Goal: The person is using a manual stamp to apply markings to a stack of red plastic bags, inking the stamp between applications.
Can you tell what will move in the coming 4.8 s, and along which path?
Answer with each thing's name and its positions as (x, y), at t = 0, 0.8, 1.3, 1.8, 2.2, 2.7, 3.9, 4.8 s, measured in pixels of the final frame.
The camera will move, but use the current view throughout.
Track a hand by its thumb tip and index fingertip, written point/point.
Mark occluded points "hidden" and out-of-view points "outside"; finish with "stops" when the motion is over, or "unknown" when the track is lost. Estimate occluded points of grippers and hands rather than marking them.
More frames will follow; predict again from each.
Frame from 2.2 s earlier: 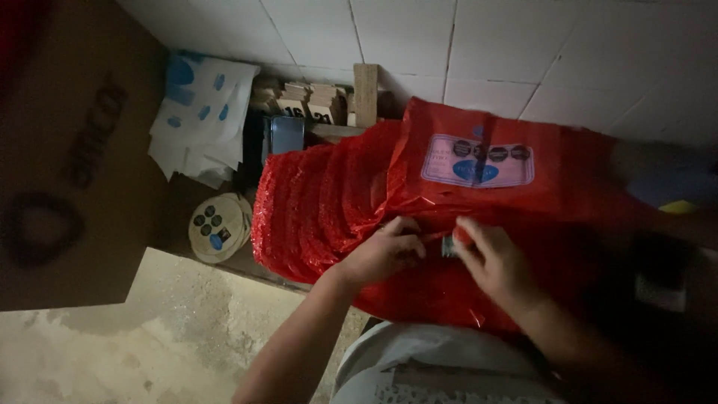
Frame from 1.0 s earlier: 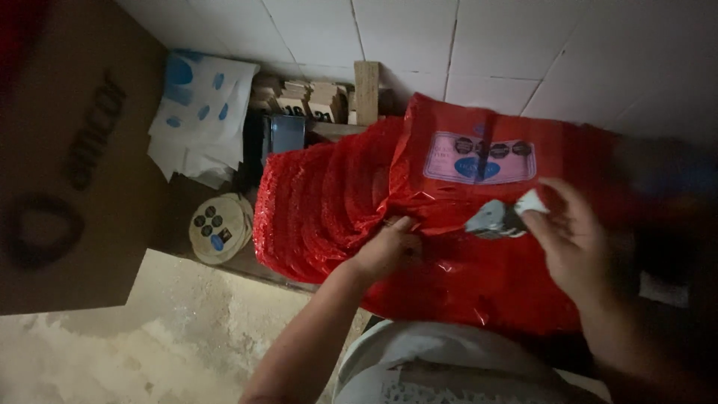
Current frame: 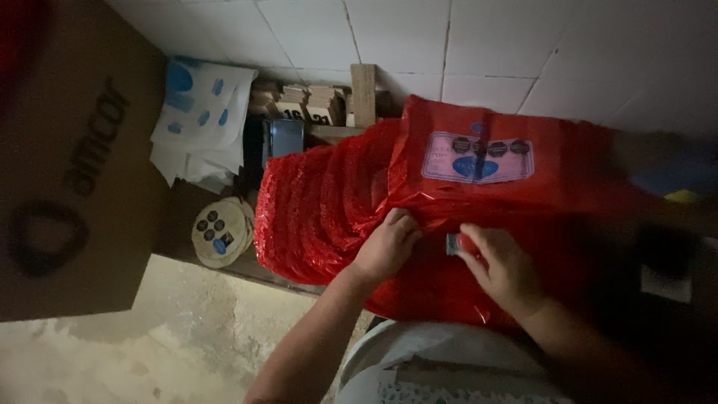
grey hand stamp with red and white handle: (459, 242) outside (703, 245) (566, 247) (466, 248) (500, 214) (475, 229) (696, 250)
left hand: (419, 233)/(418, 233) (429, 260)/(431, 226) (407, 268)/(421, 253) (415, 251)/(415, 245) (408, 235)/(409, 231) (416, 251)/(426, 247) (417, 238)/(419, 230) (414, 250)/(412, 234)
right hand: (461, 255)/(463, 227) outside outside unknown

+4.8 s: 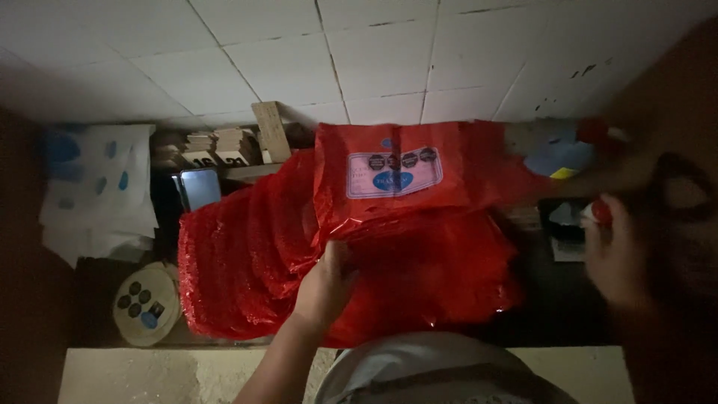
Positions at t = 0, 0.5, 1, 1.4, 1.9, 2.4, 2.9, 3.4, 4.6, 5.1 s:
grey hand stamp with red and white handle: (582, 214) (589, 208) (483, 238) (388, 265) (434, 223) (388, 261) (441, 215) (604, 208) (552, 207) (384, 255)
left hand: (351, 272)/(345, 257) (354, 286)/(357, 271) (352, 265)/(349, 262) (355, 264)/(355, 256) (355, 276)/(358, 283) (345, 255)/(347, 251) (352, 293)/(367, 280) (359, 276)/(368, 282) (350, 278)/(350, 251) (356, 295)/(357, 274)
right hand: (590, 225)/(606, 196) (597, 209)/(611, 185) unknown

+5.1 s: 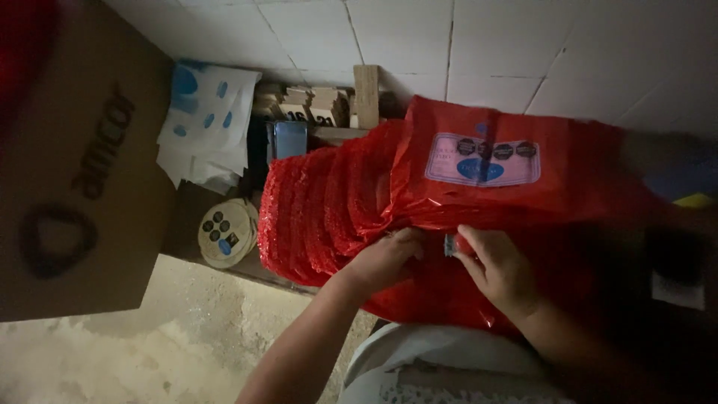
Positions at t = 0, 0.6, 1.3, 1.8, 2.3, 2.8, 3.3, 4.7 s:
grey hand stamp with red and white handle: (455, 244) (546, 224) (459, 248) (591, 234) outside (711, 249) (672, 239) (629, 244)
left hand: (414, 277)/(420, 257) (418, 258)/(423, 262) (422, 235)/(418, 236) (415, 229)/(411, 231) (419, 268)/(431, 250) (425, 260)/(422, 264) (413, 235)/(418, 243) (420, 249)/(424, 254)
right hand: (458, 258)/(459, 229) (574, 229)/(596, 194) (463, 261)/(465, 234) (619, 242)/(652, 210) outside outside (674, 240)/(698, 209) (657, 251)/(695, 213)

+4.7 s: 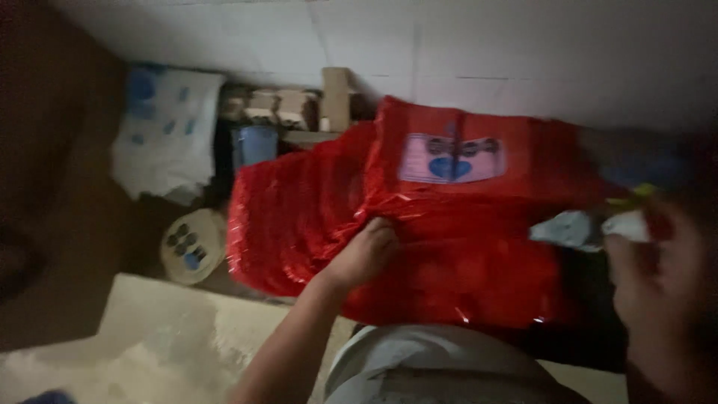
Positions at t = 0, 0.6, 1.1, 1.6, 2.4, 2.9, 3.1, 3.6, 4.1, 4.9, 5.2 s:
grey hand stamp with red and white handle: (590, 229) (657, 232) (664, 220) (627, 229) (471, 206) (428, 249) (433, 230) (496, 233) (434, 228) (696, 238) (659, 237)
left hand: (396, 245)/(400, 251) (393, 239)/(391, 240) (389, 229)/(382, 234) (387, 221)/(381, 229) (396, 248)/(400, 247) (387, 236)/(391, 238) (388, 268)/(399, 264) (390, 238)/(395, 243) (402, 268)/(404, 251) (393, 250)/(397, 252) (395, 237)/(392, 244)
right hand: (615, 234)/(645, 196) (667, 243)/(695, 212) (671, 229)/(699, 200) (633, 239)/(663, 219) (486, 210)/(496, 172) (434, 258)/(434, 232) (436, 237)/(437, 207) (507, 241)/(520, 201) (435, 235)/(437, 203) (715, 247)/outside (669, 248)/(697, 218)

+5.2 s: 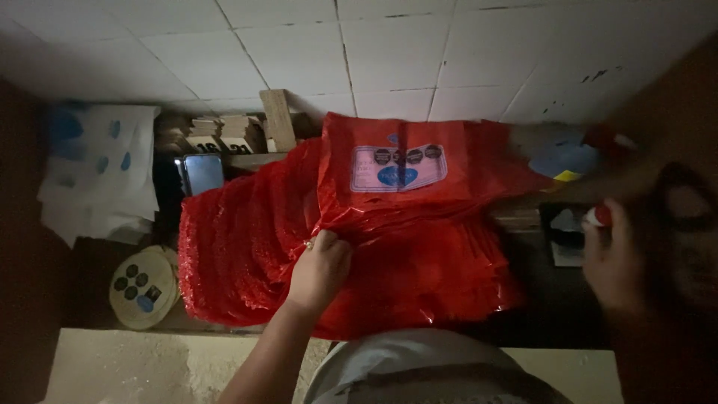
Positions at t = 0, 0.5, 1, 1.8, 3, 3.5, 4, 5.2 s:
grey hand stamp with red and white handle: (581, 219) (591, 208) (520, 211) (391, 217) (580, 220) (591, 207) hidden (460, 228)
left hand: (348, 251)/(347, 258) (343, 248)/(340, 253) (333, 252)/(332, 249) (348, 277)/(350, 267) (344, 256)/(347, 256) (342, 249)/(341, 254) (347, 239)/(341, 241) (332, 261)/(342, 257)
right hand: (590, 227)/(608, 198) (598, 213)/(615, 187) unknown

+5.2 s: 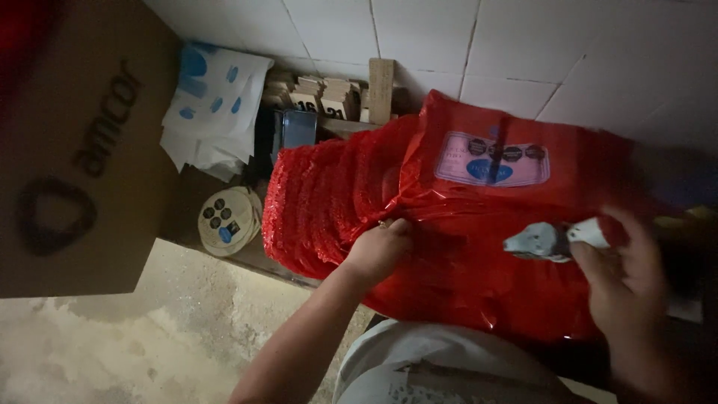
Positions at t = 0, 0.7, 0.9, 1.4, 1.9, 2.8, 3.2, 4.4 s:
grey hand stamp with red and white handle: (558, 239) outside (714, 259) outside (673, 254) (482, 231) (589, 281) (457, 248)
left hand: (406, 239)/(415, 238) (402, 236)/(399, 240) (408, 233)/(405, 234) (405, 232)/(400, 236) (406, 227)/(401, 229) (412, 277)/(415, 254) (408, 263)/(413, 267) (405, 239)/(401, 244)
right hand: (577, 247)/(607, 210) outside outside outside (663, 232)/(686, 203) (497, 239)/(515, 206) (617, 287)/(648, 264) (490, 267)/(520, 255)

